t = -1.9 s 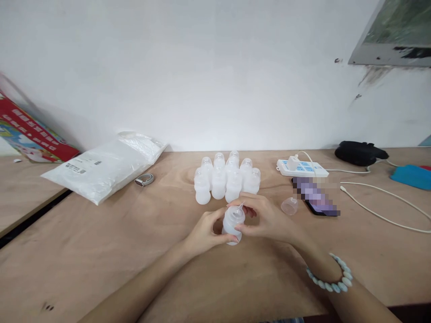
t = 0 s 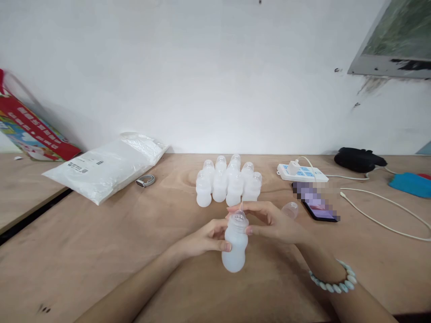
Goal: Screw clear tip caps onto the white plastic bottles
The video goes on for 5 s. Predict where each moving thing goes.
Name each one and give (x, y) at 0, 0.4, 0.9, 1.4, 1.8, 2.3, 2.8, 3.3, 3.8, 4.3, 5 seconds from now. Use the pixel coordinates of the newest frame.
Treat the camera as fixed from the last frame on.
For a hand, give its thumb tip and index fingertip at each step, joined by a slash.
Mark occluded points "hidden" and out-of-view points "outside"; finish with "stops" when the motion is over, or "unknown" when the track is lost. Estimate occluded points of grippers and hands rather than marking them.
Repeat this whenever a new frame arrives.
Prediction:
white plastic bottle: (234, 249) (221, 252) (222, 242) (220, 243) stops
left hand: (236, 251)/(246, 242) (224, 221)/(244, 251) (229, 220)/(239, 234) (227, 216)/(238, 238) (223, 214)/(242, 242) (226, 216)/(239, 243) (228, 218)/(243, 243) (229, 218)/(242, 243) (229, 219)/(241, 243) (230, 219)/(239, 241) (237, 244)/(236, 240)
right hand: (241, 232)/(229, 213) (247, 243)/(233, 211) (236, 228)/(238, 207) (241, 233)/(236, 216) (245, 232)/(236, 206) (237, 234)/(242, 222) (247, 228)/(237, 204) (241, 225)/(237, 212) (238, 229)/(240, 220) (238, 230)/(240, 225) (235, 235)/(235, 227)

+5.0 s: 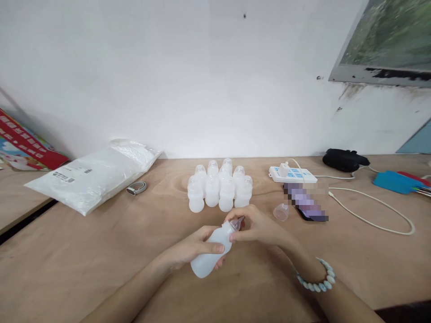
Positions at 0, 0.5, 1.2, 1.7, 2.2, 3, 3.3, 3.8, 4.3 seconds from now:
white plastic bottle: (211, 251) (218, 236) (212, 250) (216, 242) (215, 235) (218, 230) (220, 233) stops
clear screw-on tip cap: (233, 226) (231, 222) (232, 223) (232, 220) (226, 214) (226, 218) (228, 223) (226, 220) (224, 223)
clear dome cover: (281, 212) (281, 212) (281, 212) (281, 212) (281, 212) (273, 187) (240, 209) (225, 219) (224, 221)
left hand: (227, 249)/(228, 245) (228, 245)/(224, 230) (229, 250)/(227, 243) (233, 246)/(226, 238) (230, 236)/(226, 224) (232, 241)/(228, 220) (235, 247)/(230, 223) (233, 246)/(230, 217) (229, 258)/(231, 213)
right hand: (226, 240)/(227, 232) (221, 224)/(232, 229) (225, 240)/(229, 229) (223, 234)/(231, 225) (227, 223)/(223, 210) (273, 193)/(275, 180) (245, 215)/(238, 198) (231, 225)/(219, 209) (213, 242)/(216, 213)

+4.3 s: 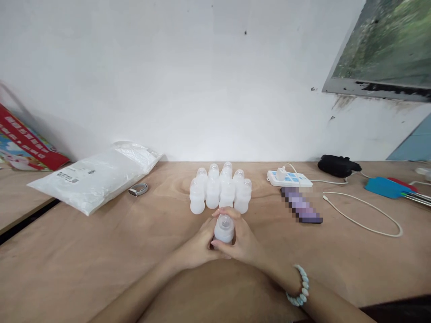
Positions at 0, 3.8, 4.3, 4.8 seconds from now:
white plastic bottle: (224, 233) (228, 213) (217, 215) (213, 207)
clear screw-on tip cap: (225, 223) (229, 194) (218, 199) (214, 191)
clear dome cover: (225, 222) (229, 189) (219, 194) (214, 186)
right hand: (214, 241)/(218, 213) (227, 219)/(235, 195) (223, 226)/(223, 231) (217, 236)/(212, 228)

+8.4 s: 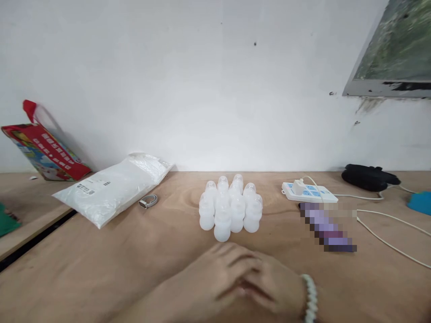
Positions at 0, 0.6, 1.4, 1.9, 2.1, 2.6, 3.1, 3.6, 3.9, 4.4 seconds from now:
white plastic bottle: (222, 227) (222, 227) (223, 232) (224, 249) (224, 257) (225, 281) (221, 251) (224, 252) (222, 255) (221, 264)
clear screw-on tip cap: (223, 210) (223, 210) (224, 215) (226, 233) (227, 242) (231, 268) (222, 241) (226, 241) (227, 244) (226, 246)
clear dome cover: (223, 205) (223, 205) (224, 211) (232, 242) (246, 231) (293, 197) (274, 218) (268, 213) stops
left hand: (249, 295)/(265, 271) (214, 233)/(210, 216) (223, 247)/(216, 216) unknown
right hand: (250, 273)/(249, 278) (261, 212)/(264, 219) (270, 204)/(271, 210) (230, 262)/(220, 259) (218, 259)/(222, 258) (292, 187)/(286, 194) (273, 219)/(269, 211) (226, 247)/(233, 237) (212, 269)/(228, 248) (222, 276)/(218, 237)

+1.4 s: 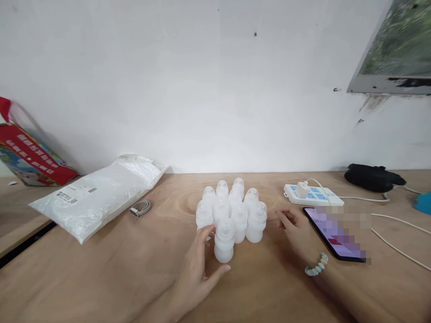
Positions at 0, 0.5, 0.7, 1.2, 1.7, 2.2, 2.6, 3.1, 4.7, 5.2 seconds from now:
white plastic bottle: (224, 247) (225, 268) (226, 279) (227, 310) (222, 271) (225, 272) (224, 276) (222, 287) (224, 289) (209, 288)
clear screw-on tip cap: (225, 228) (228, 250) (230, 261) (235, 295) (223, 258) (228, 260) (230, 266) (230, 272) (229, 274) (241, 261)
clear dome cover: (225, 223) (237, 271) (255, 261) (320, 220) (279, 226) stops
right hand: (275, 212)/(276, 218) (234, 291)/(222, 288) (219, 288)/(224, 283) (317, 206)/(308, 215) (278, 228)/(273, 218) (228, 270)/(235, 254) (212, 294)/(230, 267) (223, 306)/(218, 254) (231, 303)/(207, 252) (242, 282)/(232, 239)

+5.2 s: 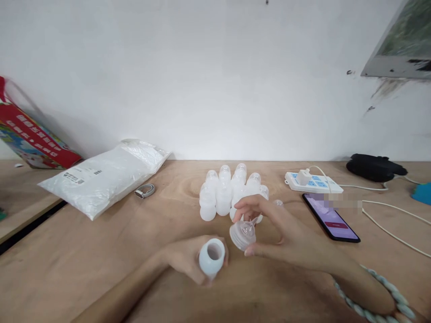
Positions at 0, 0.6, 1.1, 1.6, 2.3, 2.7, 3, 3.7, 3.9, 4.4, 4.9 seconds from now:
white plastic bottle: (211, 258) (193, 194) (197, 193) stops
clear screw-on tip cap: (243, 233) (246, 262) (237, 249) stops
left hand: (208, 290)/(220, 271) (200, 206)/(194, 194) (215, 232)/(214, 220) (236, 260)/(237, 248) (234, 261)/(234, 253) (230, 261)/(234, 252) (232, 262)/(237, 247) (235, 261)/(238, 254) (236, 258)/(236, 250) (233, 256)/(240, 244) (235, 258)/(241, 249)
right hand: (243, 251)/(234, 215) (251, 279)/(236, 252) (236, 263)/(246, 238) (235, 259)/(247, 235) (236, 258)/(244, 247) (234, 265)/(238, 249) (235, 264)/(235, 250) (234, 264)/(237, 256) (232, 263)/(238, 256) (231, 263)/(241, 241) (231, 265)/(242, 243)

